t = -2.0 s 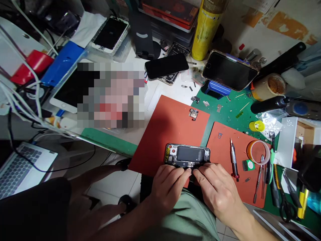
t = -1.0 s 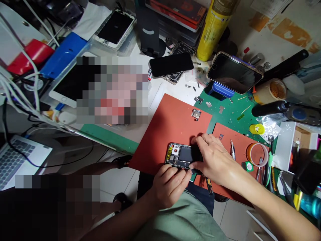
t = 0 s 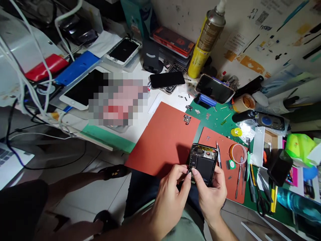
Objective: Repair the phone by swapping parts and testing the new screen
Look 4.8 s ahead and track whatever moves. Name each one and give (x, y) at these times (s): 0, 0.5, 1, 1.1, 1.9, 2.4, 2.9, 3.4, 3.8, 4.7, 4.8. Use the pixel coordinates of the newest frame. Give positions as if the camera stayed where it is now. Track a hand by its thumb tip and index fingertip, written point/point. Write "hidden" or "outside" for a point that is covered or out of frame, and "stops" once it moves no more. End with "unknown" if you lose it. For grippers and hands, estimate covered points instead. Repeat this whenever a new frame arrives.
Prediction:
opened phone body with exposed battery: (202, 169) (205, 173) (205, 173) (205, 173) (206, 175) (205, 177) (205, 177) (206, 175) (208, 177) (211, 179) (211, 179)
left hand: (189, 175)/(190, 174) (190, 179)/(191, 183) (190, 179)/(192, 182) (192, 178)/(191, 183) (193, 178)/(192, 182) (191, 178)/(191, 183) (191, 178)/(192, 183) (192, 177)/(193, 182) (193, 179)/(195, 183) (195, 182)/(198, 186) (195, 182)/(198, 186)
right hand: (195, 171)/(204, 166) (197, 175)/(207, 171) (195, 175)/(206, 171) (195, 175)/(206, 171) (195, 178)/(207, 174) (192, 180)/(207, 177) (193, 179)/(205, 177) (195, 177)/(206, 175) (198, 179)/(207, 175) (199, 181)/(209, 179) (198, 181)/(209, 179)

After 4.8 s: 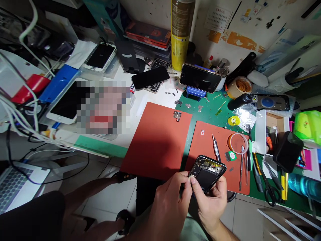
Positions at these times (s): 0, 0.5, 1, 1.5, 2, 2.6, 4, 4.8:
left hand: (187, 181)/(190, 185) (188, 179)/(190, 185) (188, 179)/(190, 186) (188, 179)/(191, 186) (188, 179)/(190, 188) (188, 177)/(189, 186) (189, 177)/(191, 187) (192, 177)/(194, 174)
right hand: (193, 178)/(205, 175) (193, 177)/(205, 174) (194, 178)/(205, 174) (196, 178)/(205, 173) (194, 178)/(204, 173) (193, 176)/(203, 171) (193, 176)/(199, 170) (196, 173)/(201, 166)

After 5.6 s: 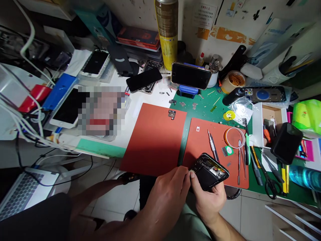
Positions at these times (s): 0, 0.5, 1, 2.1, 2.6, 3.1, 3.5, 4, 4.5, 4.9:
opened phone body with exposed battery: (207, 173) (205, 174) (205, 172) (212, 181) (213, 183) (212, 181) (211, 177) stops
left hand: (186, 173)/(189, 178) (186, 172)/(187, 183) (186, 172)/(189, 181) (188, 184)/(195, 181) (187, 189)/(194, 180) (189, 186)/(194, 181) (189, 184)/(194, 179) (190, 180)/(195, 180) (190, 176)/(192, 179) (193, 181)/(195, 180)
right hand: (190, 173)/(199, 171) (191, 173)/(198, 173) (191, 173)/(198, 170) (194, 180)/(204, 179) (198, 181)/(207, 175) (196, 179)/(206, 178) (196, 178)/(205, 173) (195, 177)/(205, 174) (196, 177)/(204, 171) (197, 177)/(206, 171)

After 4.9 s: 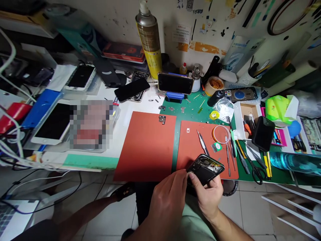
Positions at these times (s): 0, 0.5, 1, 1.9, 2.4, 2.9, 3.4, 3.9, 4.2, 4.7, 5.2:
left hand: (186, 177)/(189, 177) (185, 177)/(189, 181) (185, 170)/(188, 168) (182, 168)/(183, 174) (184, 171)/(184, 178) (184, 171)/(185, 178) (186, 171)/(185, 178) (187, 171)/(188, 177) (186, 172)/(187, 178) stops
right hand: (191, 174)/(199, 168) (191, 173)/(199, 168) (192, 167)/(197, 163) (190, 169)/(196, 161) (189, 170)/(197, 163) (189, 170)/(198, 162) (190, 171)/(198, 164) (191, 172)/(200, 167) (190, 172)/(199, 167) (190, 174)/(199, 170) (189, 174)/(198, 170)

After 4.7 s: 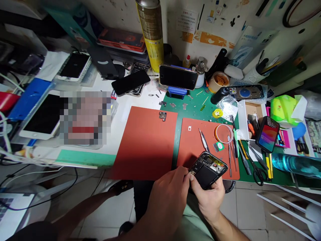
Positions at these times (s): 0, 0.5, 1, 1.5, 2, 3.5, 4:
opened phone body with exposed battery: (206, 172) (206, 172) (206, 172) (205, 172) (204, 172) (200, 164) (198, 165)
left hand: (185, 174)/(187, 179) (185, 174)/(189, 181) (184, 174)/(189, 180) (185, 174)/(188, 177) (186, 173)/(188, 180) (180, 189)/(179, 164) (188, 165)/(189, 159)
right hand: (190, 175)/(200, 170) (190, 175)/(199, 170) (190, 176)/(199, 171) (190, 174)/(198, 168) (190, 174)/(198, 169) (197, 162)/(199, 158) (194, 164)/(196, 158)

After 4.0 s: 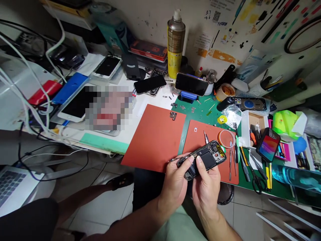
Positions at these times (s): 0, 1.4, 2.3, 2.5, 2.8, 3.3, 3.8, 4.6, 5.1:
opened phone body with exposed battery: (202, 160) (207, 161) (189, 171) (183, 165) (181, 165) (181, 166) (182, 166) (172, 166) (164, 148)
left hand: (193, 158)/(194, 154) (196, 159)/(196, 158) (191, 159)/(191, 157) (189, 157)/(186, 152) (189, 158)/(184, 153) (189, 158)/(184, 153) (189, 155)/(185, 153) (148, 150)/(164, 149) (137, 106)/(139, 96)
right hand: (199, 158)/(200, 155) (200, 156)/(204, 157) (203, 164)/(193, 163) (199, 166)/(190, 161) (196, 171)/(189, 162) (196, 172)/(190, 162) (196, 172)/(189, 162) (180, 179)/(175, 154) (176, 154)/(167, 140)

